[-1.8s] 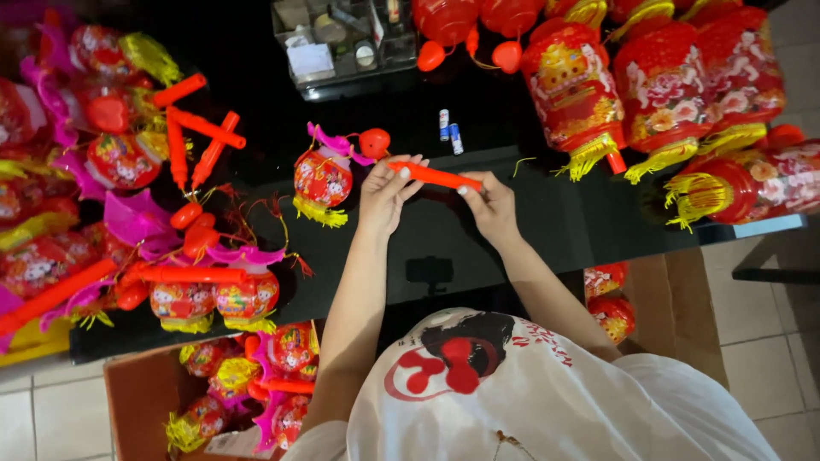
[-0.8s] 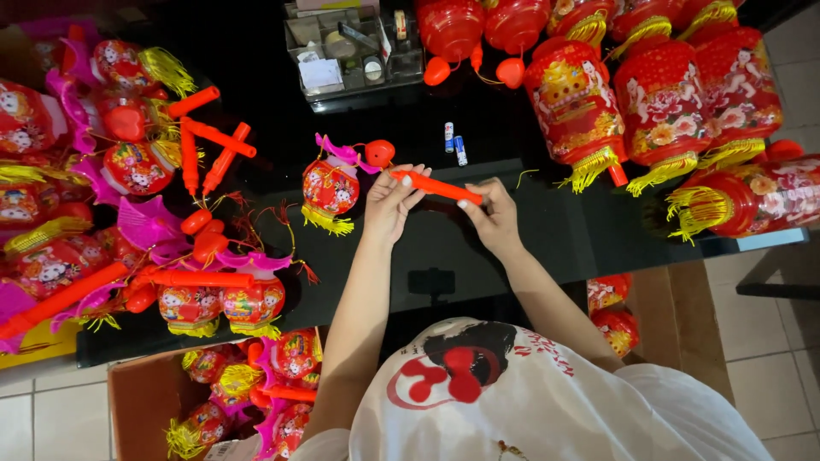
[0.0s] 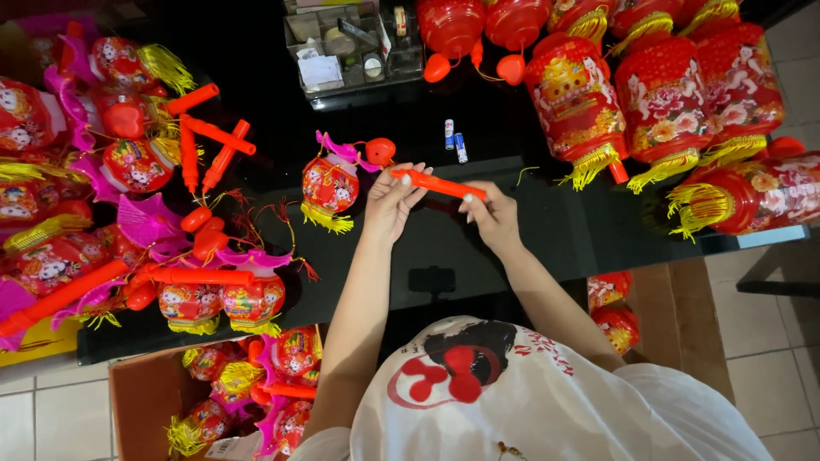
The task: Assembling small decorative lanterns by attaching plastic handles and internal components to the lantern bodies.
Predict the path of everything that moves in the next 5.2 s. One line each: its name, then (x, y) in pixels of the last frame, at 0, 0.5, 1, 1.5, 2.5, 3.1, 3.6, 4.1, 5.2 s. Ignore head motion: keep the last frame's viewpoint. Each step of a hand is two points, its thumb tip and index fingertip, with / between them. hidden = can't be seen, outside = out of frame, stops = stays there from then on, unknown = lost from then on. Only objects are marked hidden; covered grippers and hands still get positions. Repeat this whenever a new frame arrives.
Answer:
small red lantern with pink top and yellow tassel: (331, 187) (331, 187) (331, 187) (331, 187) (331, 187) (326, 188) (325, 188) (312, 195) (309, 195)
red plastic tube handle: (439, 186) (442, 185) (426, 206) (411, 179) (438, 180) (442, 192) (384, 207) (385, 197) (437, 184)
blue and white battery: (460, 147) (460, 147) (460, 147) (460, 147) (472, 162) hidden hidden hidden hidden
blue and white battery: (448, 133) (448, 133) (448, 133) (448, 133) (448, 133) (448, 133) (448, 133) (385, 142) hidden
left hand: (409, 176)/(411, 164) (410, 176)/(415, 163) (392, 166)/(404, 166) (409, 175)/(397, 172) (439, 189)/(414, 187) (440, 199)/(413, 195) (380, 191)/(387, 194) (370, 170)/(387, 185) (420, 166)/(410, 182)
right hand: (469, 197)/(465, 184) (462, 200)/(463, 186) (436, 217)/(433, 218) (448, 175)/(456, 161) (482, 166)/(482, 156) (466, 185)/(457, 170) (367, 157)/(350, 121) (388, 148)/(383, 136) (461, 169)/(445, 138)

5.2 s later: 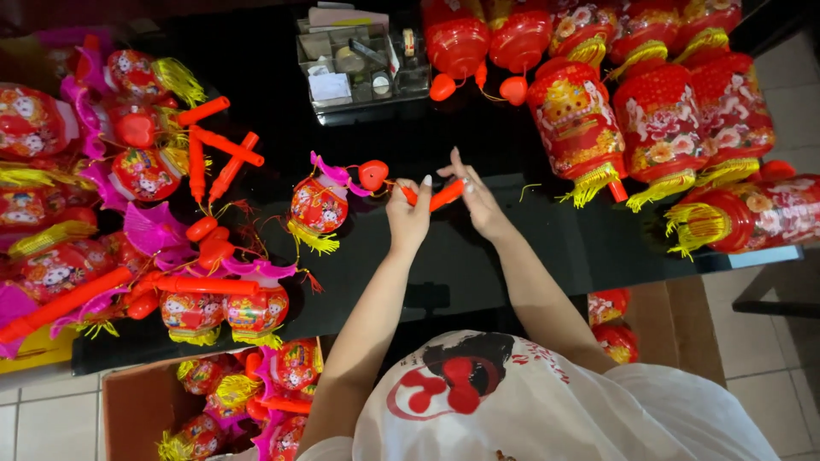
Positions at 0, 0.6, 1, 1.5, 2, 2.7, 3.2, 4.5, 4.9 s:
small red lantern with pink top and yellow tassel: (319, 205) (329, 190) stops
red plastic tube handle: (443, 197) (440, 184) (428, 190) stops
left hand: (426, 179)/(417, 195) (399, 158)/(408, 155) (388, 163)/(399, 164) (393, 163)/(398, 160) (402, 163)/(402, 158) (404, 165)/(404, 152) (414, 167)/(409, 156) stops
right hand: (468, 183)/(453, 152) (439, 198)/(438, 189) (430, 203)/(430, 195) (434, 200)/(436, 196) (433, 201)/(437, 192) (435, 192)/(434, 187) (436, 198)/(443, 185) (433, 200)/(444, 192) (440, 196)/(440, 199)

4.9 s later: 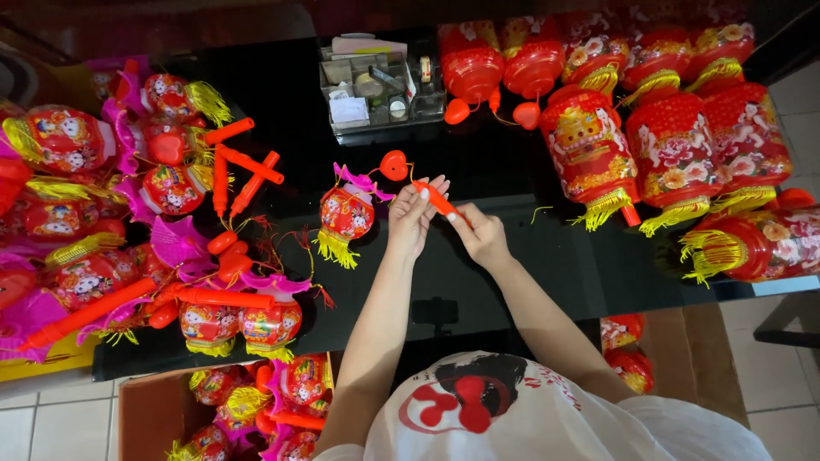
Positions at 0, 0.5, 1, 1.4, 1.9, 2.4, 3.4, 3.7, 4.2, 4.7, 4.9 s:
small red lantern with pink top and yellow tassel: (347, 213) (347, 213) (347, 213) (347, 213) (347, 213) (347, 213) (347, 213) (347, 213) (347, 213) (347, 213) (365, 206)
red plastic tube handle: (443, 206) (448, 207) (446, 208) (449, 206) (451, 201) (449, 204) (451, 204) (451, 211) (454, 210) (454, 215) (461, 223)
left hand: (429, 189)/(429, 178) (432, 192)/(429, 181) (430, 194)/(428, 178) (430, 192)/(428, 177) (438, 194)/(433, 172) (437, 194)/(433, 174) (438, 196)/(437, 177) (436, 197)/(430, 182) (441, 199)/(441, 179) (443, 204)/(441, 182) (446, 209)/(445, 186)
right hand: (453, 216)/(453, 220) (449, 217)/(452, 216) (448, 218)/(451, 217) (448, 216)/(456, 201) (460, 208)/(460, 199) (456, 208)/(451, 205) (457, 211)/(451, 203) (446, 219)/(450, 206) (450, 220)/(453, 211) (453, 221)/(449, 213) (463, 215)/(448, 223)

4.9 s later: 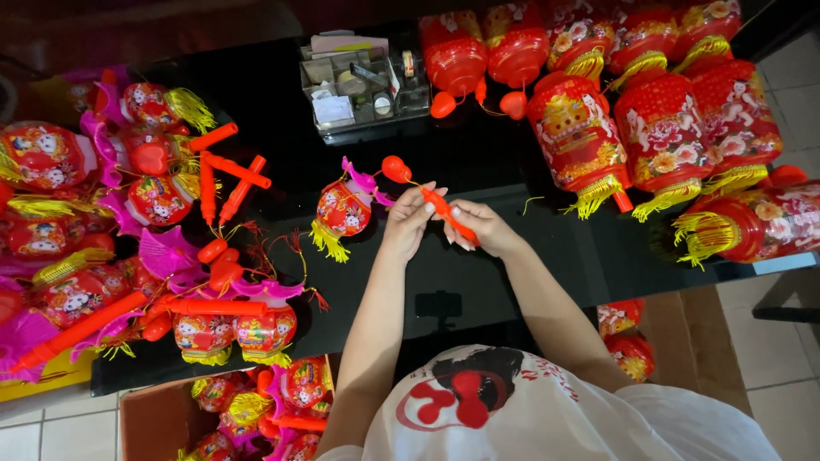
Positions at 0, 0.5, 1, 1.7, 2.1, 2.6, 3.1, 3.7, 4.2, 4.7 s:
small red lantern with pink top and yellow tassel: (345, 209) (350, 206) (359, 203) (364, 194) (370, 191) (393, 204) (414, 209) stops
red plastic tube handle: (451, 218) (449, 223) (452, 226) (453, 224) (460, 226) (471, 202) (463, 204) stops
left hand: (435, 205)/(433, 181) (431, 211)/(429, 186) (436, 217)/(433, 192) (435, 209)/(434, 186) (421, 221)/(407, 214) (392, 196)/(388, 188) (383, 197)/(423, 197) stops
right hand: (453, 209)/(438, 218) (448, 210)/(435, 228) (452, 213)/(438, 224) (452, 214)/(439, 218) (457, 224)/(447, 219) (476, 191)/(458, 186) (465, 188)/(447, 189) stops

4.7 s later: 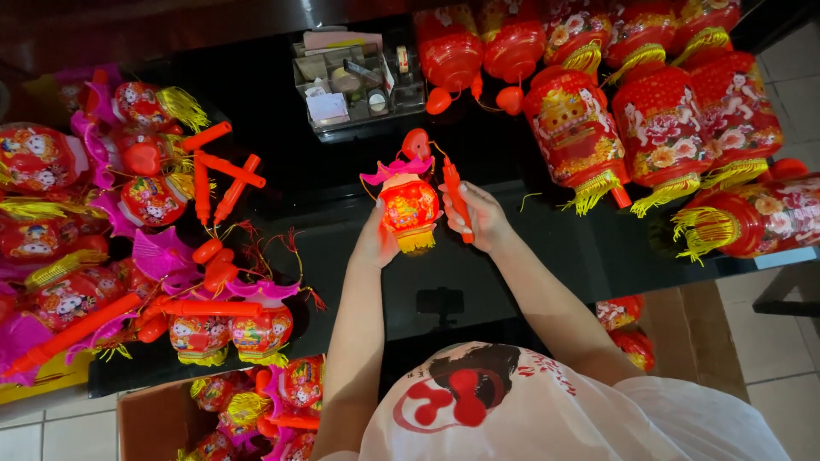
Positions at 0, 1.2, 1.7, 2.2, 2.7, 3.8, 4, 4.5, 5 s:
small red lantern with pink top and yellow tassel: (410, 205) (409, 205) (409, 205) (410, 205) (409, 205) (445, 274) (443, 259) (437, 260) (431, 258)
red plastic tube handle: (457, 202) (458, 202) (457, 202) (457, 203) (457, 202) (465, 226) (468, 235) (467, 239) (462, 239)
left hand: (378, 190)/(417, 189) (381, 191)/(417, 190) (379, 191)/(418, 189) (380, 189)/(417, 189) (380, 192)/(418, 190) (440, 291)/(430, 246) (430, 293)/(426, 267) (424, 291)/(431, 269) (421, 289)/(428, 272)
right hand: (459, 185)/(442, 186) (459, 184)/(442, 189) (459, 184)/(442, 189) (458, 183)/(440, 188) (457, 185)/(442, 191) (475, 275)/(467, 254) (487, 280)/(469, 269) (490, 281)/(470, 267) (487, 280)/(462, 268)

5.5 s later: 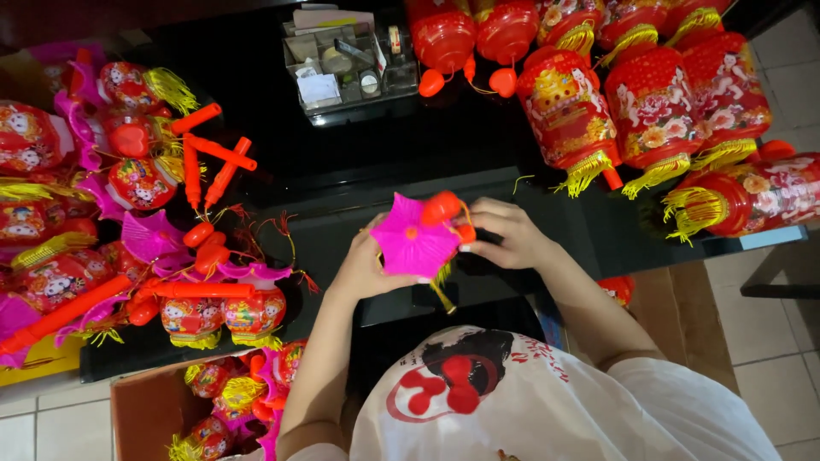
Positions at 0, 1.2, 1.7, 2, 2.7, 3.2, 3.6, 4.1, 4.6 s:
small red lantern with pink top and yellow tassel: (415, 241) (365, 136) stops
red plastic tube handle: (465, 227) (455, 207) (450, 209) (440, 197) stops
left hand: (425, 279)/(413, 228) (456, 239)/(446, 224) (439, 195)/(443, 178) (424, 194)/(422, 174) (418, 196)/(416, 175) (416, 193)/(415, 173) (414, 191)/(414, 173) stops
right hand: (464, 245)/(458, 229) (458, 199)/(444, 196) (456, 200)/(440, 203) (453, 202)/(446, 192) (455, 204)/(457, 195) (459, 205)/(460, 193) (455, 205)/(462, 190) stops

